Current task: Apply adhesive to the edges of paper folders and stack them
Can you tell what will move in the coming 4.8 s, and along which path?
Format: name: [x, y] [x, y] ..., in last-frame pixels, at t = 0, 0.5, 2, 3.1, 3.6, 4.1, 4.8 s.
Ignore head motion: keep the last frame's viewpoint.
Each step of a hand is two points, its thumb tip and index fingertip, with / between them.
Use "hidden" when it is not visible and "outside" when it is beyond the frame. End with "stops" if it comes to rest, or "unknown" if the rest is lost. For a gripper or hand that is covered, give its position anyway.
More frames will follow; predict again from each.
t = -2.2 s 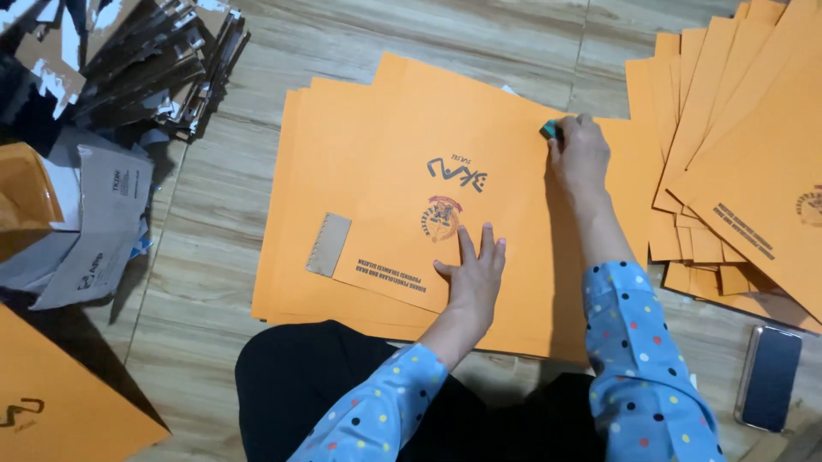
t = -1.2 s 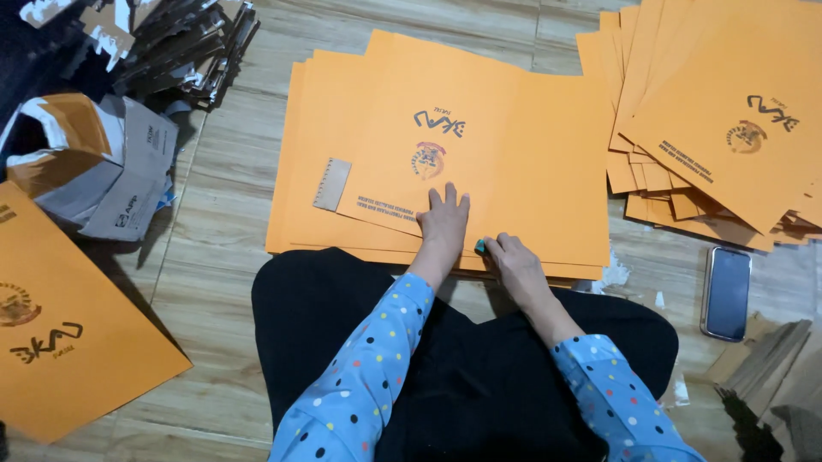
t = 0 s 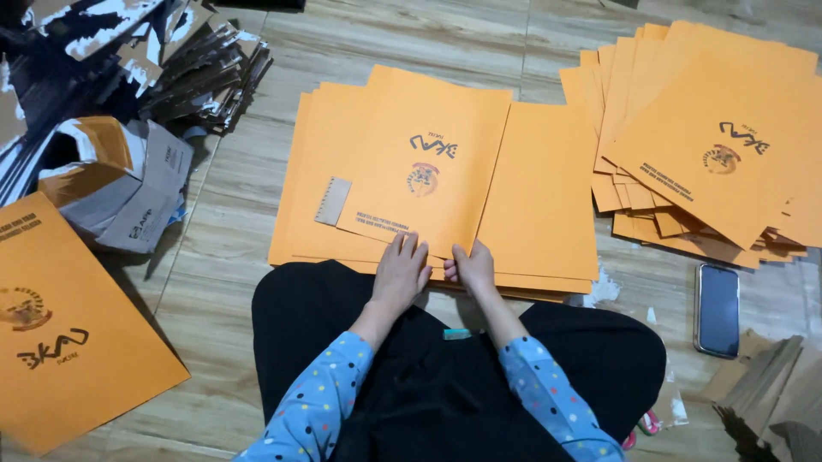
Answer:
orange printed paper folder: [425, 163] [461, 143] [705, 122] stops
orange printed paper folder: [533, 193] [533, 193] [445, 175] [431, 174] [429, 175] [448, 177] [448, 187]
small cardboard ruler: [333, 201] [333, 201] [333, 201] [333, 201] [333, 201] [333, 201] [375, 200]
left hand: [431, 266]/[426, 244] [413, 246]/[390, 219] [432, 254]/[433, 241] [494, 224]/[493, 223] [513, 219]/[512, 221] [527, 239]/[522, 231] [387, 214]/[368, 199]
right hand: [455, 245]/[455, 245] [520, 228]/[529, 222] [586, 242]/[605, 240] [482, 249]/[512, 210] [503, 235]/[533, 199] [553, 179]/[575, 184] [584, 212]/[594, 207]

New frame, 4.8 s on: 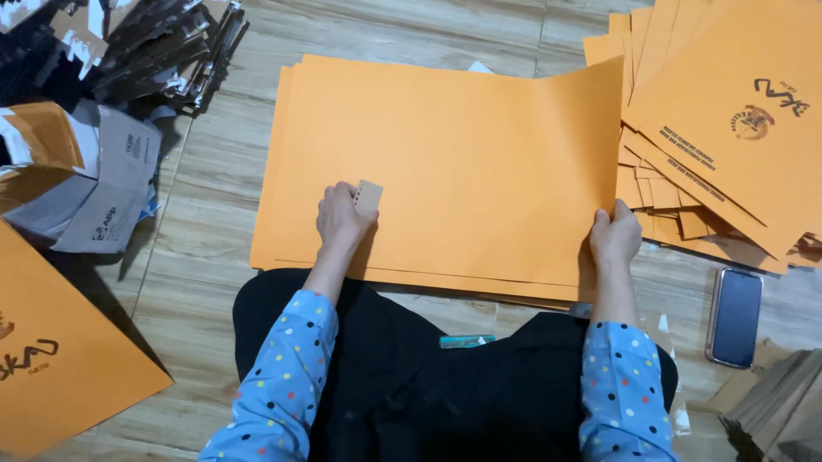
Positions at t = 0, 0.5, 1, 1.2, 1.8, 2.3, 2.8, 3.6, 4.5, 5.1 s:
orange printed paper folder: [450, 173] [488, 147] [579, 98] [578, 82] [563, 134] [476, 170] [461, 162] [455, 153] [459, 153] [463, 153]
small cardboard ruler: [366, 200] [281, 207] [281, 212] [281, 213] [281, 219] [281, 219] [281, 219] [281, 219] [378, 240] [379, 242]
left hand: [380, 215]/[359, 198] [291, 221]/[252, 191] [338, 99]/[324, 82] [320, 102]/[302, 62] [368, 180]/[366, 162] [378, 180]/[363, 185] [401, 194]/[387, 182] [387, 187]/[364, 148] [376, 270]/[382, 214] [381, 275]/[379, 220]
right hand: [599, 213]/[610, 207] [646, 200]/[645, 190] [759, 222]/[778, 209] [766, 217]/[778, 227] [763, 183]/[778, 206] [465, 204]/[468, 184] [432, 205]/[442, 186] [477, 192]/[518, 153] stops

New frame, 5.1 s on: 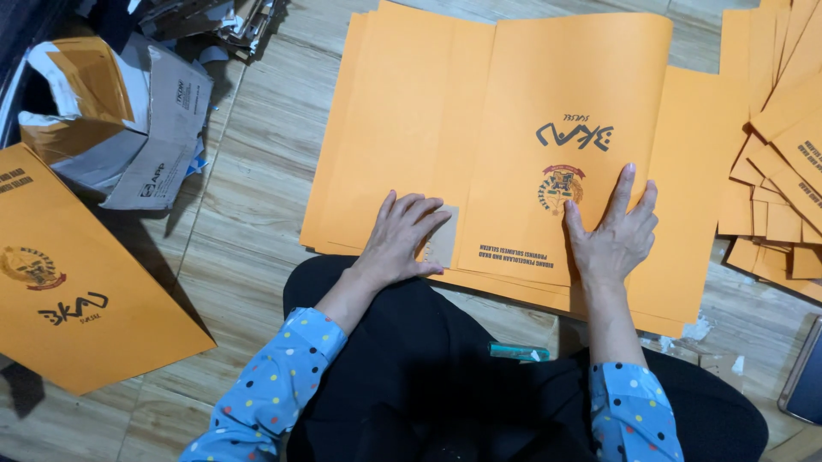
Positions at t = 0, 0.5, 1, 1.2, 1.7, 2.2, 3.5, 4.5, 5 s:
left hand: [440, 275]/[447, 215] [441, 275]/[445, 219] [441, 275]/[445, 218] [439, 274]/[444, 219] [438, 272]/[444, 219] [437, 271]/[444, 231] [447, 269]/[447, 249] [433, 262]/[441, 263] [429, 263]/[439, 264]

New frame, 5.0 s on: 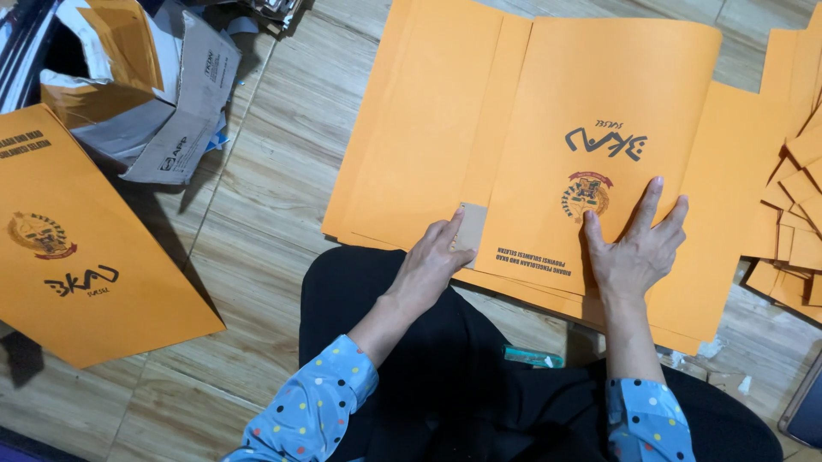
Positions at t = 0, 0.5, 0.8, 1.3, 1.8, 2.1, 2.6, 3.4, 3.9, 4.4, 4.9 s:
left hand: [454, 262]/[465, 263] [455, 264]/[465, 264] [456, 264]/[468, 259] [458, 265]/[469, 256] [455, 264]/[465, 259] [458, 264]/[468, 254] [450, 247]/[465, 241] stops

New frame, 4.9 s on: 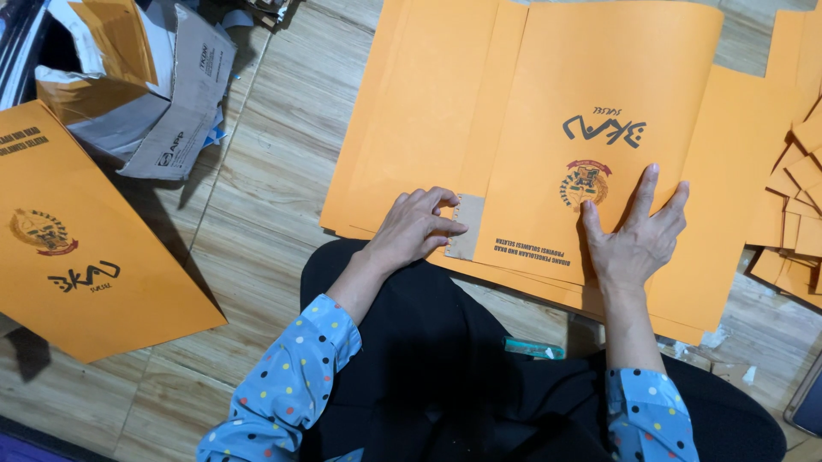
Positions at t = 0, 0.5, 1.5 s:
left hand: [449, 243]/[464, 232] [457, 247]/[459, 238] [476, 247]/[483, 231]

